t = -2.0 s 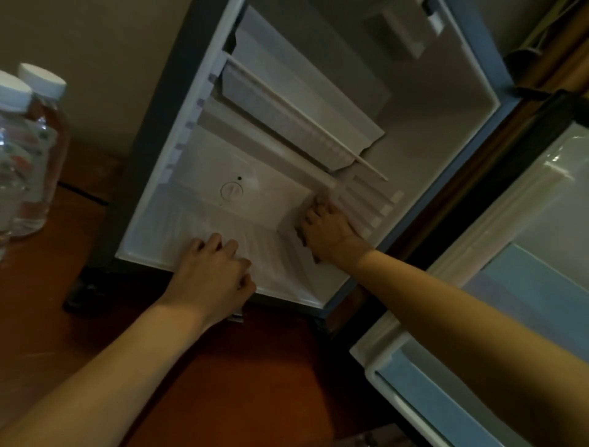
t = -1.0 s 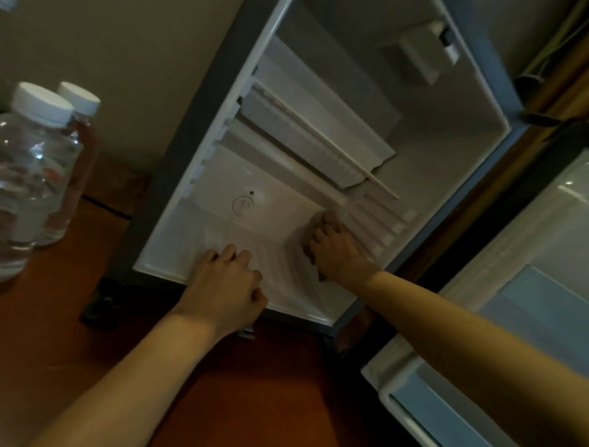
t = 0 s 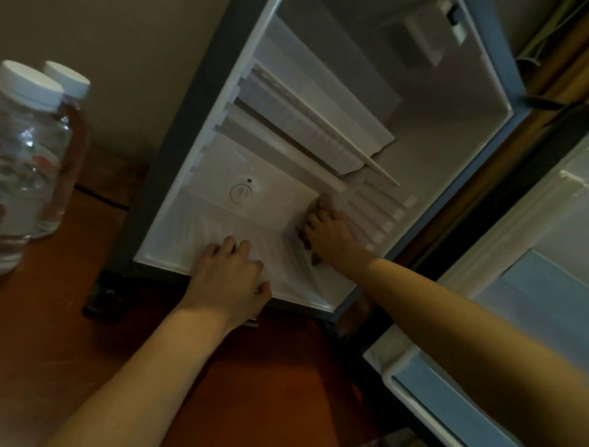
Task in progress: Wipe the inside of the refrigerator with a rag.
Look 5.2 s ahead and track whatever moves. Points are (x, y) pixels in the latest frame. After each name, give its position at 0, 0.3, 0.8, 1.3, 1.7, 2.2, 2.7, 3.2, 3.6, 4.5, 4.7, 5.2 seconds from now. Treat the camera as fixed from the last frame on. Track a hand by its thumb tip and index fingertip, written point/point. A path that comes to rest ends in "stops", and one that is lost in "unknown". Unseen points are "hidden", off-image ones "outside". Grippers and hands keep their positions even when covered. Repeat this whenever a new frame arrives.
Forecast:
brown rag: (313, 225) (335, 253) (322, 230) (323, 230) (336, 245) (317, 224) (340, 235) (326, 218) (349, 241) (355, 243) (347, 232) (329, 218)
left hand: (273, 276)/(260, 266) (271, 282)/(266, 261) (273, 277)/(267, 261) (271, 277)/(260, 267) (270, 278)/(262, 269) (270, 275)/(257, 266) (258, 282)/(243, 281) (260, 280)/(244, 281) (250, 292)/(242, 287) (270, 274)/(260, 268) (268, 276)/(258, 270) (254, 281)/(242, 281)
right hand: (311, 258)/(308, 220) (333, 271)/(334, 257) (318, 263)/(315, 231) (321, 253)/(316, 234) (334, 268)/(329, 245) (314, 249)/(312, 221) (339, 251)/(333, 227) (327, 236)/(326, 220) (354, 265)/(350, 246) (354, 257)/(358, 248) (360, 269)/(358, 250) (345, 250)/(344, 231)

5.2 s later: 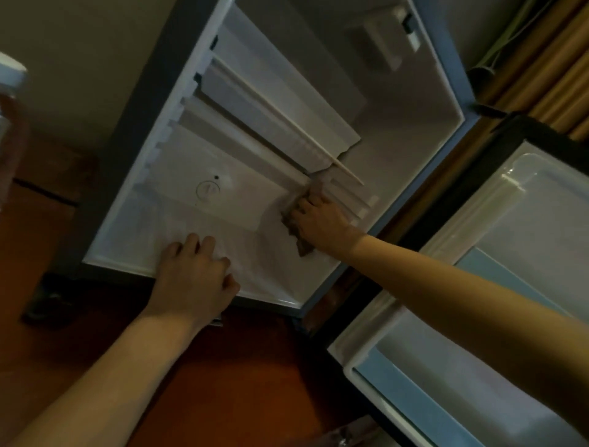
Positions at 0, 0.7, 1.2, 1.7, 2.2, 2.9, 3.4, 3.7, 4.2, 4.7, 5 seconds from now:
brown rag: (298, 216) (299, 214) (315, 229) (303, 205) (328, 224) (309, 202) (323, 222) (309, 205) (324, 214) (310, 202) (328, 225)
left hand: (220, 281)/(207, 281) (235, 272)/(222, 269) (231, 274)/(222, 270) (228, 280)/(216, 278) (220, 281)/(210, 277) (226, 276)/(210, 281) (228, 277)/(212, 280) (231, 275)/(218, 276) (220, 281)/(210, 276) (226, 276)/(211, 277) (226, 279)/(212, 277)
right hand: (313, 247)/(313, 229) (306, 243)/(305, 218) (319, 256)/(319, 232) (297, 235)/(297, 196) (329, 268)/(325, 224) (302, 233)/(302, 191) (317, 256)/(313, 213) (302, 234)/(303, 199) (320, 251)/(319, 203) (304, 233)/(305, 196) (325, 255)/(326, 223)

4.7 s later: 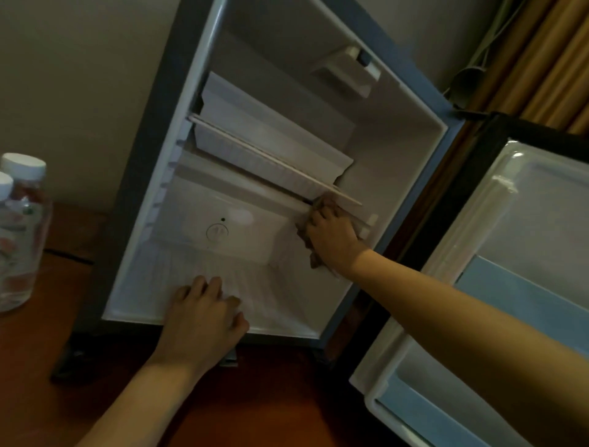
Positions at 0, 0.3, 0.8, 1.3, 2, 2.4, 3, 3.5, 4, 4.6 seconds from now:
brown rag: (313, 229) (332, 250) (312, 230) (329, 248) (319, 225) (347, 242) (316, 218) (342, 240) (315, 220) (341, 239)
left hand: (236, 315)/(224, 317) (236, 318)/(225, 317) (240, 317)/(230, 318) (242, 314)/(235, 308) (240, 314)/(229, 316) (242, 310)/(236, 304) (240, 313)/(229, 316) (232, 324)/(224, 319) (239, 313)/(227, 320) (244, 310)/(236, 302)
right hand: (312, 261)/(308, 224) (334, 281)/(330, 248) (312, 265)/(310, 230) (333, 278)/(337, 257) (321, 232)/(324, 224) (354, 248)/(354, 244) (316, 224)/(319, 213) (346, 247)/(351, 245) (310, 251)/(314, 215) (342, 261)/(340, 235)

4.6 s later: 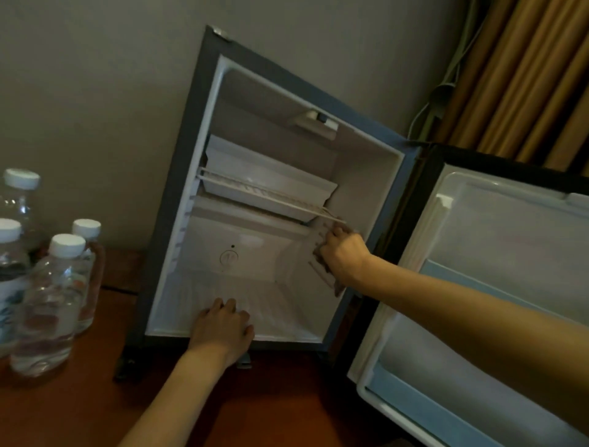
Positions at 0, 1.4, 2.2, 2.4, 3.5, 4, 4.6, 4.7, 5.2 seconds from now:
brown rag: (329, 254) (317, 220) (322, 222) (319, 220) (339, 198) (359, 209) (352, 207) (360, 205) (337, 189)
left hand: (254, 321)/(248, 316) (262, 212)/(266, 187) (269, 207)/(264, 193) (276, 209)/(273, 192) (272, 212)/(267, 199) (272, 209)/(267, 197) (269, 211)/(264, 199) (270, 210)/(264, 200) (264, 212)/(264, 198)
right hand: (331, 273)/(329, 252) (318, 207)/(325, 211) (306, 199)/(322, 212) (305, 198)/(317, 215) (358, 217)/(353, 204) (360, 209)/(356, 202) (351, 213)/(358, 205) (359, 212)/(355, 200) (331, 193)/(329, 174)

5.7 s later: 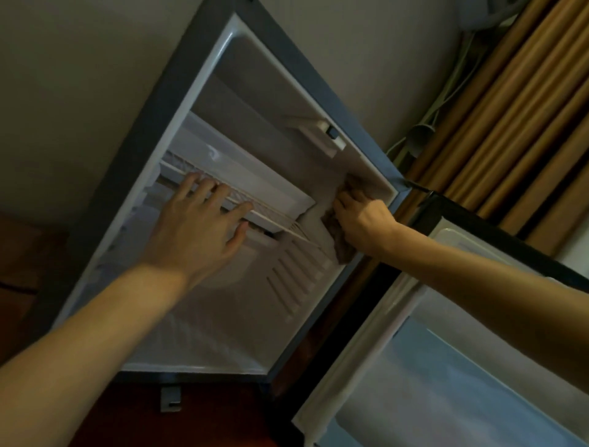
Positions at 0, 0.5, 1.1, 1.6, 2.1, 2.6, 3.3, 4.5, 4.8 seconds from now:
brown rag: (341, 221) (325, 203) (322, 205) (356, 223) (322, 202) (343, 229) (338, 230) (326, 221) (318, 210)
right hand: (342, 220)/(338, 200) (320, 205)/(317, 184) (325, 198)/(319, 189) (355, 221)/(341, 211) (324, 196)/(315, 189) (342, 222)/(338, 215) (341, 222)/(340, 217) (324, 217)/(323, 204) (311, 208)/(315, 199)

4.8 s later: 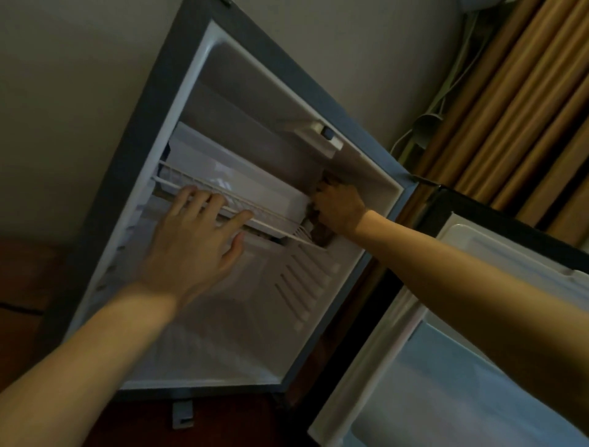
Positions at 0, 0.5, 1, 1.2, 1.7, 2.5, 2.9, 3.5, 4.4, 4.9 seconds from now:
brown rag: (322, 212) (339, 232) (324, 220) (336, 233) (317, 215) (320, 217) (328, 229) (315, 214) (326, 222) (297, 208)
right hand: (314, 211)/(318, 200) (345, 239)/(343, 225) (322, 219)/(322, 206) (333, 237)/(334, 222) (310, 211)/(312, 202) (315, 213)/(315, 204) (329, 231)/(328, 213) (310, 213)/(312, 206) (321, 213)/(319, 198) (297, 185)/(302, 181)

